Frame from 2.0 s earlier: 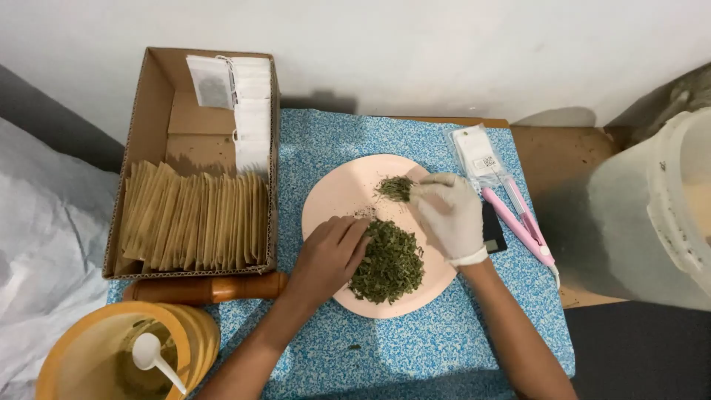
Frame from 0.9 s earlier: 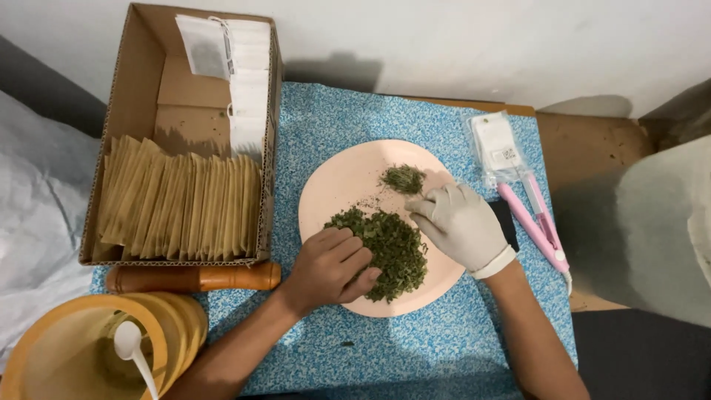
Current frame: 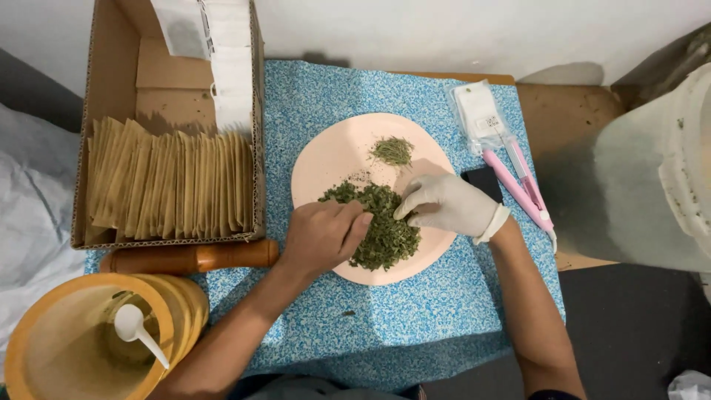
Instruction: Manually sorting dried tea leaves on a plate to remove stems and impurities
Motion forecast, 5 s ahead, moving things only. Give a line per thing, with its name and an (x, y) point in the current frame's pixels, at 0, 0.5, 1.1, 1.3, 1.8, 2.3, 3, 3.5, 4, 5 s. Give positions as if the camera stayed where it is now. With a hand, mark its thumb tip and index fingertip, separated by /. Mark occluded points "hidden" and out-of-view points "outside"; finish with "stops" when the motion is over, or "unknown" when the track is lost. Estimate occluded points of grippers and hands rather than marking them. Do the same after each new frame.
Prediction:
left hand: (370, 213)/(349, 231) (378, 220)/(358, 231) (379, 221)/(360, 231) (383, 225)/(367, 233) (388, 235)/(384, 230) (384, 230)/(381, 231) (382, 229)/(380, 229) (379, 220)/(378, 218) (380, 210)/(380, 212) (372, 200)/(371, 202)
right hand: (405, 223)/(394, 213) (403, 219)/(397, 214) (405, 232)/(397, 223) (401, 232)/(397, 221) (394, 229)/(388, 223) (393, 228)/(387, 221) (396, 226)/(388, 221) (403, 226)/(394, 218) (392, 224)/(381, 207) (399, 183)/(399, 177)

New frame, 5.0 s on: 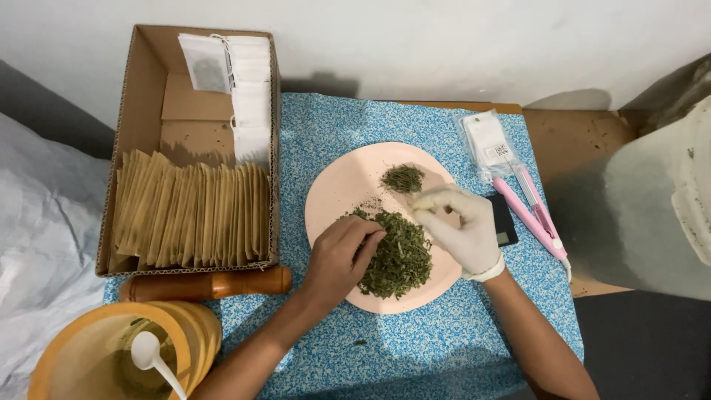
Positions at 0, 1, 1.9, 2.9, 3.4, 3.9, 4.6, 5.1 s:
left hand: (384, 231)/(383, 233) (379, 235)/(382, 235) (386, 238)/(387, 238) (387, 244)/(391, 234) (379, 238)/(385, 231) (352, 225)/(362, 218) (361, 234)/(359, 234) (357, 234)/(362, 227)
right hand: (411, 214)/(410, 208) (391, 229)/(386, 225) (396, 230)/(390, 226) (419, 180)/(421, 177) (413, 180)/(400, 162) (395, 206)/(388, 203) (372, 247)/(372, 226) (380, 238)/(375, 227)

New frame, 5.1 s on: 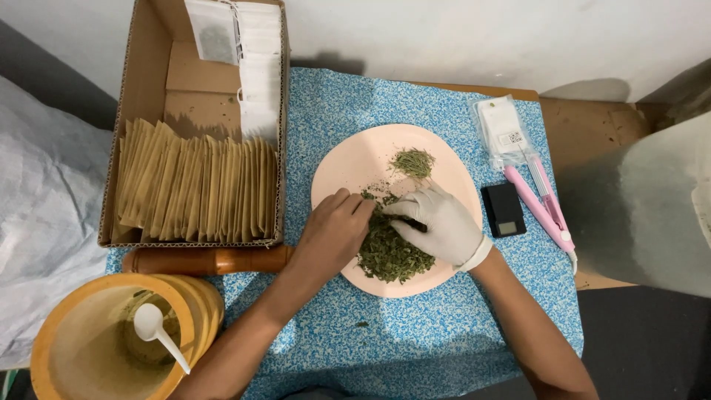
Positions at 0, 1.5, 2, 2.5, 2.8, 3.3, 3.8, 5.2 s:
left hand: (365, 216)/(370, 210) (378, 231)/(375, 226) (373, 225)/(373, 223) (365, 204)/(365, 209) (365, 204)/(365, 208) (367, 206)/(366, 211) (373, 211)/(373, 216) (378, 217)/(372, 226)
right hand: (389, 222)/(383, 210) (384, 229)/(385, 225) (386, 225)/(385, 219) (380, 236)/(380, 228) (378, 236)/(380, 231) (376, 237)/(378, 230) (384, 232)/(387, 224) (385, 220)/(387, 213)

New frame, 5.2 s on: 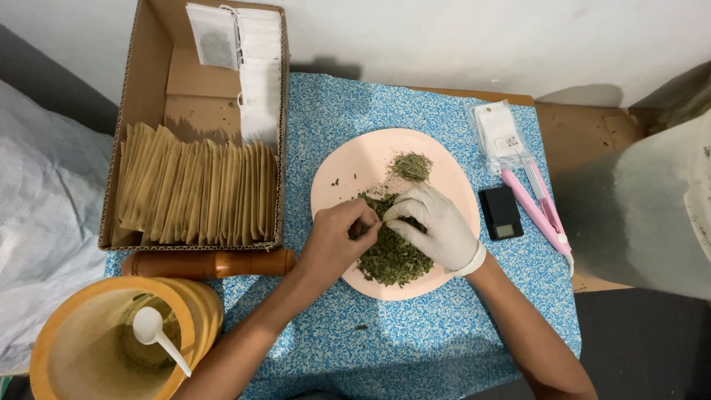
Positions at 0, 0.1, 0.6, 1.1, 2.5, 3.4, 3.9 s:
left hand: (377, 220)/(371, 229) (377, 222)/(376, 223) (373, 212)/(377, 206) (377, 216)/(379, 207) (373, 216)/(378, 201) (368, 210)/(372, 194) (379, 218)/(384, 204)
right hand: (384, 223)/(386, 216) (384, 221)/(386, 215) (391, 216)/(386, 210) (392, 216)/(386, 205) (393, 216)/(383, 200) (396, 207)/(396, 211) (428, 166)/(433, 172)

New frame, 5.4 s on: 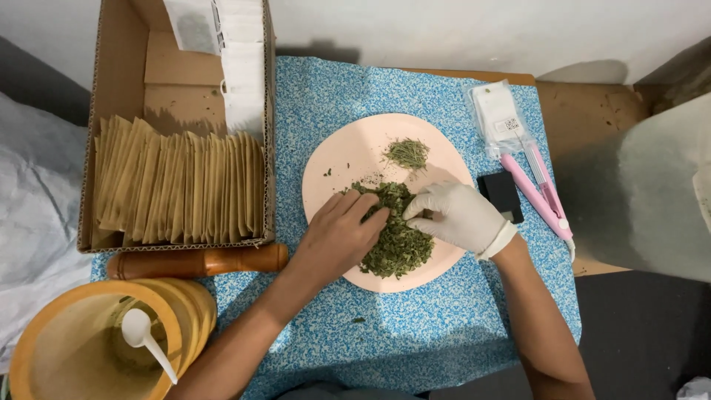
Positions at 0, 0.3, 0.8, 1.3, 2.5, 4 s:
left hand: (377, 223)/(385, 214) (388, 228)/(385, 224) (378, 215)/(379, 216) (377, 210)/(377, 214) (395, 233)/(399, 232) (387, 222)/(387, 224)
right hand: (408, 223)/(405, 218) (403, 227)/(397, 223) (403, 210)/(396, 207) (418, 232)/(411, 223) (406, 232)/(402, 228) (413, 217)/(401, 209)

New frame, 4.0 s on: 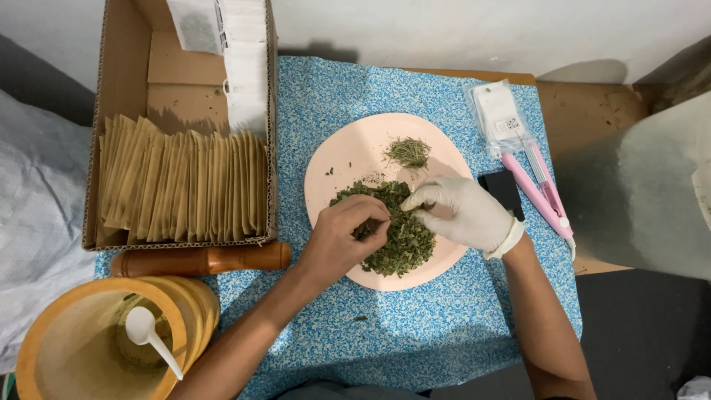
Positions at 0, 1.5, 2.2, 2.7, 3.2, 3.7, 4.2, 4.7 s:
left hand: (389, 220)/(389, 222) (371, 202)/(375, 195) (361, 204)/(370, 199) (364, 207)/(371, 200) (370, 211)/(373, 207) (378, 212)/(372, 218) (377, 236)/(377, 235) (375, 237)/(379, 236)
right hand: (415, 215)/(402, 207) (417, 150)/(418, 143) (399, 193)/(394, 186) (391, 195)/(390, 192) (388, 208)/(385, 204) (390, 205)/(389, 207) (420, 173)/(424, 174) (434, 157)/(437, 160)

